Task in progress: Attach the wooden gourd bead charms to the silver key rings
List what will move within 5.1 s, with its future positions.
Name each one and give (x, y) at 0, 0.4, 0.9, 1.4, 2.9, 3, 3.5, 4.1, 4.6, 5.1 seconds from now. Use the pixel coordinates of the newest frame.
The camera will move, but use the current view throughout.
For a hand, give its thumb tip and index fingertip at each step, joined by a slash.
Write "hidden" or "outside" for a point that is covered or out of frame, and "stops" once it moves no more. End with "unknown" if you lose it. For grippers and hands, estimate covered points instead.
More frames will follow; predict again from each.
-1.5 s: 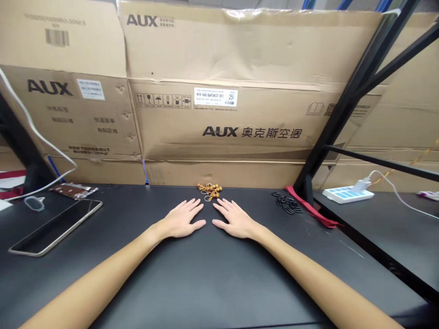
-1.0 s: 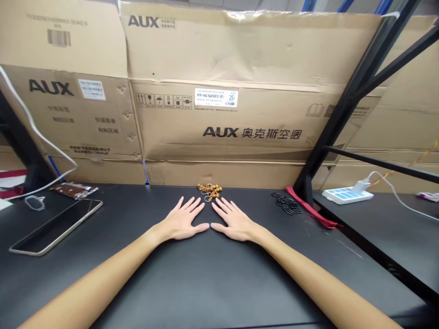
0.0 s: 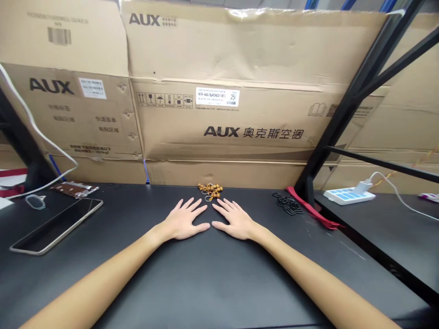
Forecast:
wooden gourd bead charm: (215, 195) (215, 195) (215, 195) (212, 207) (217, 213) (217, 213) (217, 214) (221, 216) (216, 214) (215, 217)
silver key ring: (209, 198) (209, 198) (209, 199) (210, 212) (213, 218) stops
left hand: (209, 226)/(208, 206) (208, 224)/(208, 206) (212, 214)/(209, 198) (210, 220)/(213, 212) (210, 220)/(212, 223) stops

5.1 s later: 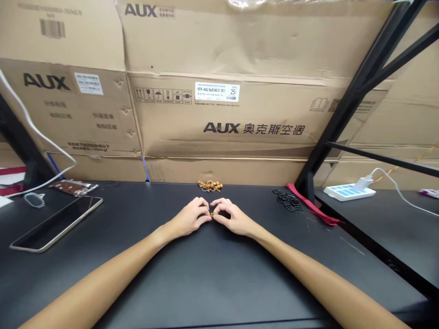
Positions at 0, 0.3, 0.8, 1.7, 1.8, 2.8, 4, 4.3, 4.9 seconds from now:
wooden gourd bead charm: (215, 214) (217, 213) (217, 213) (220, 213) (219, 213) (224, 204) hidden hidden hidden
wooden gourd bead charm: hidden hidden hidden hidden hidden (210, 186) (213, 215) stops
left hand: (211, 217)/(210, 221) (212, 217)/(212, 220) (211, 217)/(211, 221) (210, 216)/(210, 220) (212, 220)/(209, 220) (209, 200)/(208, 191) (211, 219)/(210, 221) stops
right hand: (214, 217)/(215, 220) (219, 212)/(220, 217) (217, 214)/(218, 217) (218, 212)/(218, 215) (216, 214)/(216, 217) (223, 204)/(222, 204) (216, 215)/(216, 218) stops

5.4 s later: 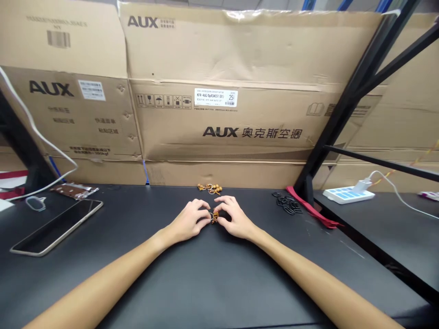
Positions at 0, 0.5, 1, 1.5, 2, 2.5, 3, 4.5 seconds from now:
wooden gourd bead charm: (215, 216) (218, 218) (219, 217) (220, 215) (223, 214) (221, 212) (223, 208) hidden
silver key ring: (211, 218) (211, 216) (211, 216) (212, 215) (212, 217) (204, 215) (198, 210) (191, 201)
left hand: (210, 219)/(211, 222) (209, 218)/(210, 221) (211, 220)/(210, 222) (211, 219)/(211, 221) (211, 220)/(211, 224) (204, 215)/(200, 216) (199, 211)/(199, 213) (209, 221)/(212, 218)
right hand: (218, 218)/(215, 215) (216, 220)/(216, 219) (215, 218)/(212, 219) (217, 214)/(215, 216) (219, 213)/(216, 214) (220, 214)/(219, 211) (224, 208)/(220, 206) (220, 212)/(216, 204)

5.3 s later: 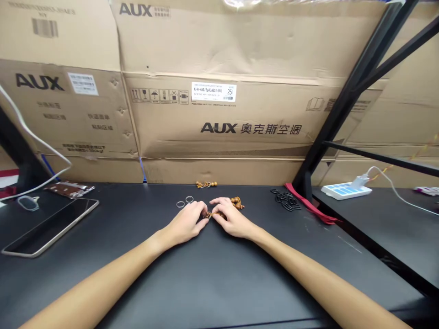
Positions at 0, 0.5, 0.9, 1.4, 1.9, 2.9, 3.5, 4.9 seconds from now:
wooden gourd bead charm: (207, 215) (209, 213) (217, 213) (217, 214) (217, 213) (223, 202) (222, 203) hidden
silver key ring: hidden hidden (209, 216) (209, 216) (209, 215) hidden (186, 193) (186, 193)
wooden gourd bead charm: (199, 185) (199, 185) (199, 185) (199, 185) (199, 185) (199, 185) hidden (207, 211)
left hand: (207, 219)/(207, 217) (208, 217)/(209, 219) (209, 218)/(210, 221) (209, 218)/(209, 222) (208, 218)/(210, 222) (197, 197)/(198, 191) (206, 205)/(207, 208) (212, 209)/(210, 203)
right hand: (215, 215)/(214, 219) (213, 215)/(213, 219) (217, 212)/(216, 216) (216, 213)/(215, 217) (215, 213)/(215, 217) (223, 202)/(221, 199) (219, 206)/(218, 202) (216, 207)/(214, 211)

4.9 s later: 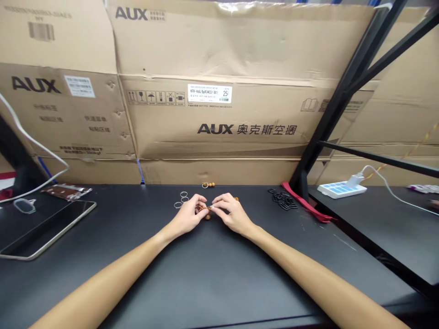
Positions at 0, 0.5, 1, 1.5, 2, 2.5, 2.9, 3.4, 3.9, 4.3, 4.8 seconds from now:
wooden gourd bead charm: (204, 211) (204, 212) (202, 209) (201, 211) (203, 211) (201, 212) (201, 212) (202, 209) (196, 207) (216, 221) hidden
left hand: (209, 209)/(207, 203) (208, 210)/(210, 213) (206, 208)/(209, 210) (206, 210)/(209, 212) (203, 209)/(206, 212) (207, 213)/(210, 216) (206, 211)/(208, 214) (200, 206)/(202, 208) (194, 203)/(194, 204) (212, 214)/(212, 211) (203, 210)/(203, 208)
right hand: (213, 208)/(211, 211) (211, 212)/(214, 218) (210, 214)/(211, 218) (208, 218)/(211, 220) (210, 217)/(210, 220) (209, 216)/(211, 219) (208, 218)/(212, 221) (210, 218)/(211, 221) (215, 213)/(216, 215) (216, 209)/(206, 205) (211, 215)/(211, 207)

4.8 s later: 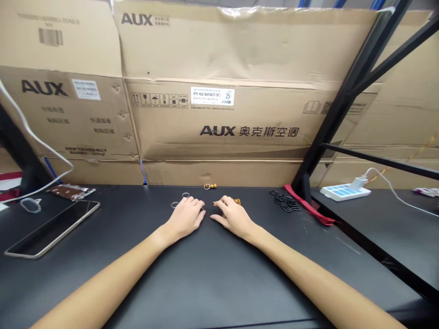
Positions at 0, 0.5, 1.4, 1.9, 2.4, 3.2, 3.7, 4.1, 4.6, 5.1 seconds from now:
wooden gourd bead charm: (213, 186) (213, 186) (208, 204) (210, 218) stops
silver key ring: (206, 186) (206, 186) (210, 213) (205, 222) stops
left hand: (204, 211)/(205, 209) (203, 209)/(200, 210) (208, 221)/(211, 219) (203, 226)/(205, 229) (203, 223)/(203, 228) (206, 228)/(206, 227) (206, 224)/(208, 228) (207, 223)/(203, 227) stops
right hand: (212, 216)/(213, 208) (219, 210)/(222, 212) (217, 209)/(218, 212) (212, 218)/(211, 219) (211, 216)/(212, 221) (211, 216)/(214, 223) (212, 213)/(215, 220) (210, 217)/(213, 224) (212, 213)/(216, 219) (210, 216)/(214, 223)

